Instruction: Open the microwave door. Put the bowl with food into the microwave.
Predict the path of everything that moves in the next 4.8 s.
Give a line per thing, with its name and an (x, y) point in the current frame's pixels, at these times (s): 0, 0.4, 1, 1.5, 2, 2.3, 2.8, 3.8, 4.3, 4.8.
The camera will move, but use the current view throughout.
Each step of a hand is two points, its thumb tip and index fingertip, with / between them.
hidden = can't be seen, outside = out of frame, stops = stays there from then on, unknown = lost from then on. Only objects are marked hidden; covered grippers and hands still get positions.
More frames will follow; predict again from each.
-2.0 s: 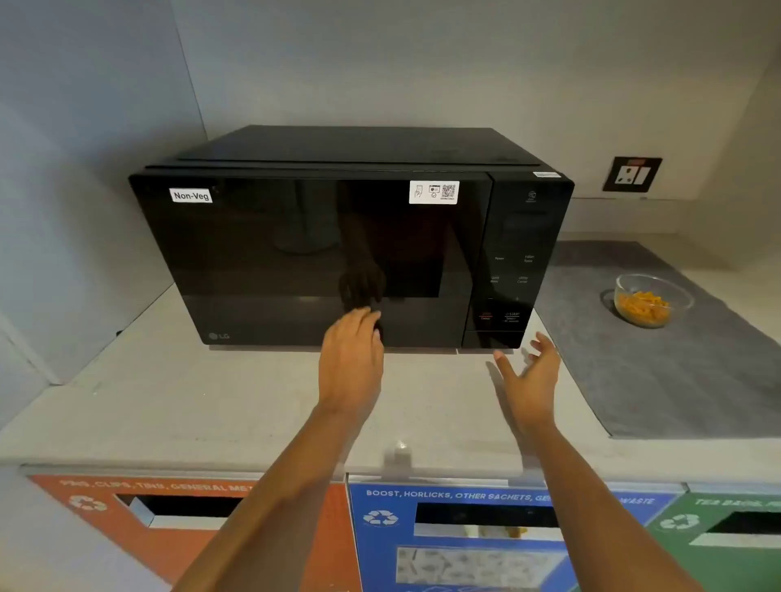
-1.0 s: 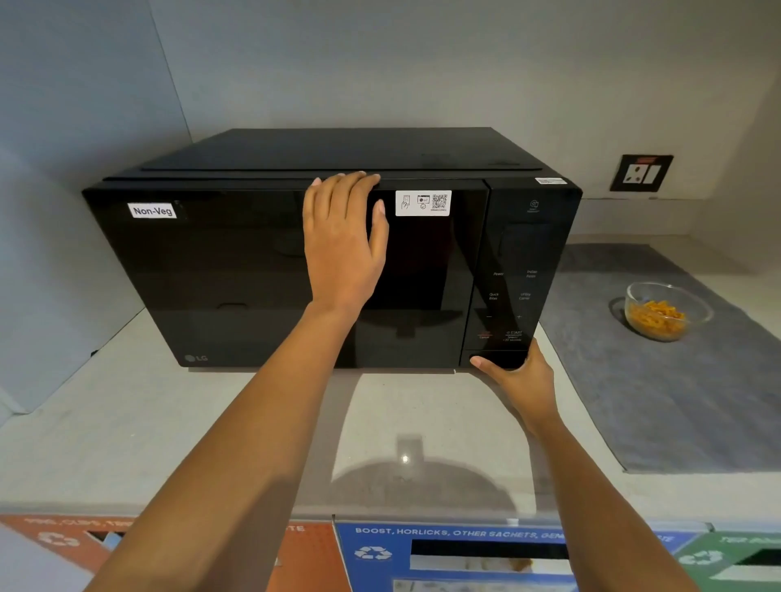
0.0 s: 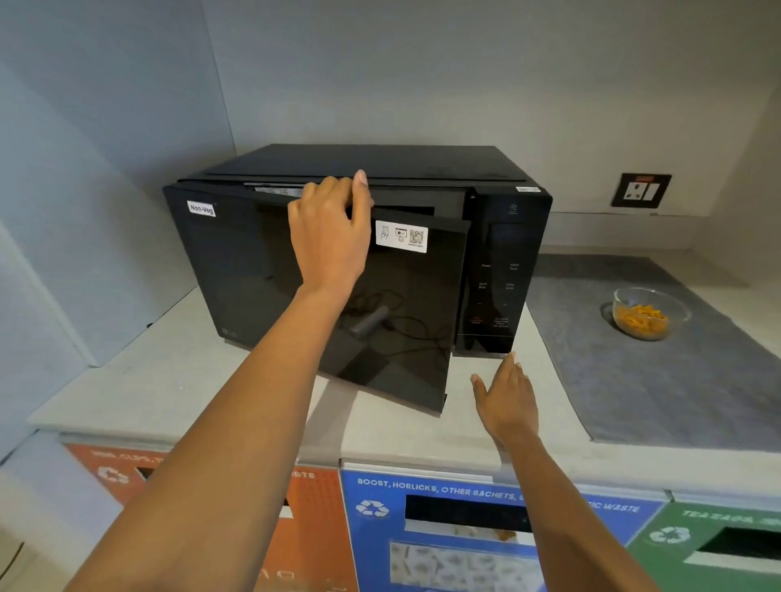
black microwave door: (315, 297) (287, 331) (193, 369) (90, 379) (86, 383) (90, 382) (85, 385) hidden hidden hidden
left hand: (356, 171)/(366, 200) (295, 164)/(314, 229) (170, 240)/(158, 225) (66, 247)/(78, 236) (49, 243)/(70, 229) (54, 244)/(72, 237) (60, 256)/(90, 252) (609, 308)/(607, 299) (633, 301)/(625, 297) (630, 302)/(627, 294)
right hand: (474, 373)/(508, 352) (476, 385)/(494, 363) (476, 389)/(494, 366) (476, 389)/(494, 365) (475, 389)/(494, 365) (474, 389)/(494, 364) (476, 386)/(496, 364) (649, 331)/(698, 310) (630, 329)/(683, 305) (632, 328)/(682, 297)

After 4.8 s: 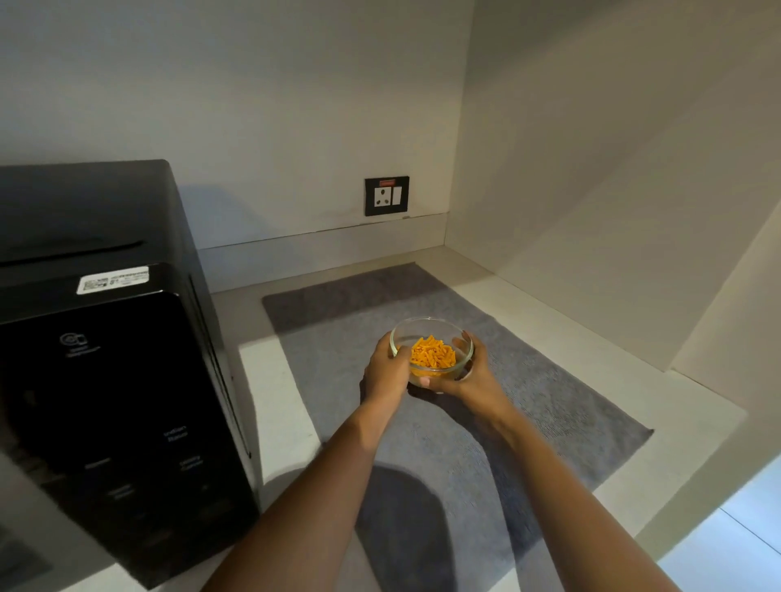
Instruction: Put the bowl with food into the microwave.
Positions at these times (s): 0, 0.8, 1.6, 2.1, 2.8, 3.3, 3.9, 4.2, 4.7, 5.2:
glass bowl of orange food: (432, 350) (340, 507) outside outside outside outside outside outside outside outside
left hand: (408, 349)/(404, 333) (256, 517)/(280, 463) outside outside outside outside outside outside outside outside
right hand: (419, 390)/(455, 327) outside/(388, 436) outside outside outside outside outside outside outside outside

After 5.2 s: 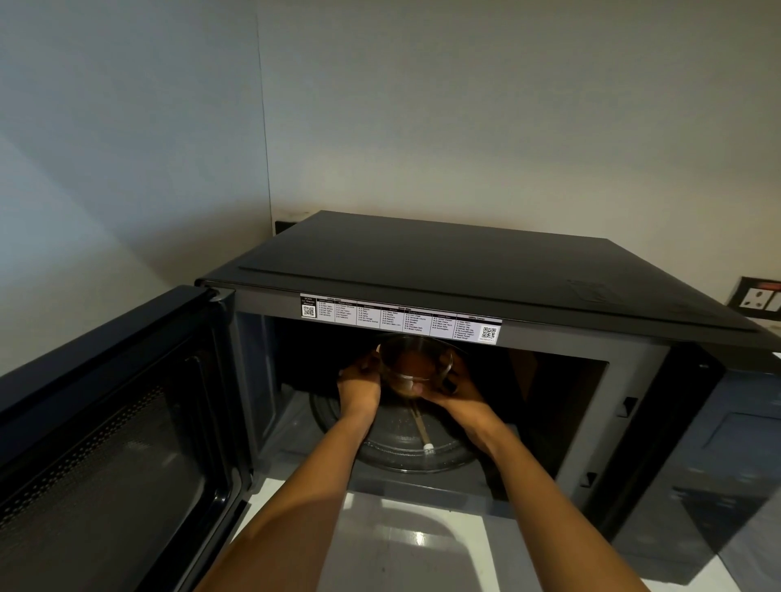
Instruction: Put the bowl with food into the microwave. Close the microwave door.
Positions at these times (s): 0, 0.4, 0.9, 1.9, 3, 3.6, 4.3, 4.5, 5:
black microwave door: (103, 470) (103, 470) (103, 470) (40, 504) (362, 544) (406, 476) (407, 440) (409, 441) (410, 448)
left hand: (376, 369)/(381, 360) (377, 356)/(381, 360) (376, 376)/(383, 380) (155, 465)/(133, 384) (442, 557)/(418, 509) (568, 450)/(515, 362) (538, 392)/(522, 315) (541, 386)/(524, 310) (534, 382)/(513, 310)
right hand: (414, 392)/(433, 352) (415, 399)/(438, 350) (430, 409)/(456, 378) outside outside outside/(640, 588) stops

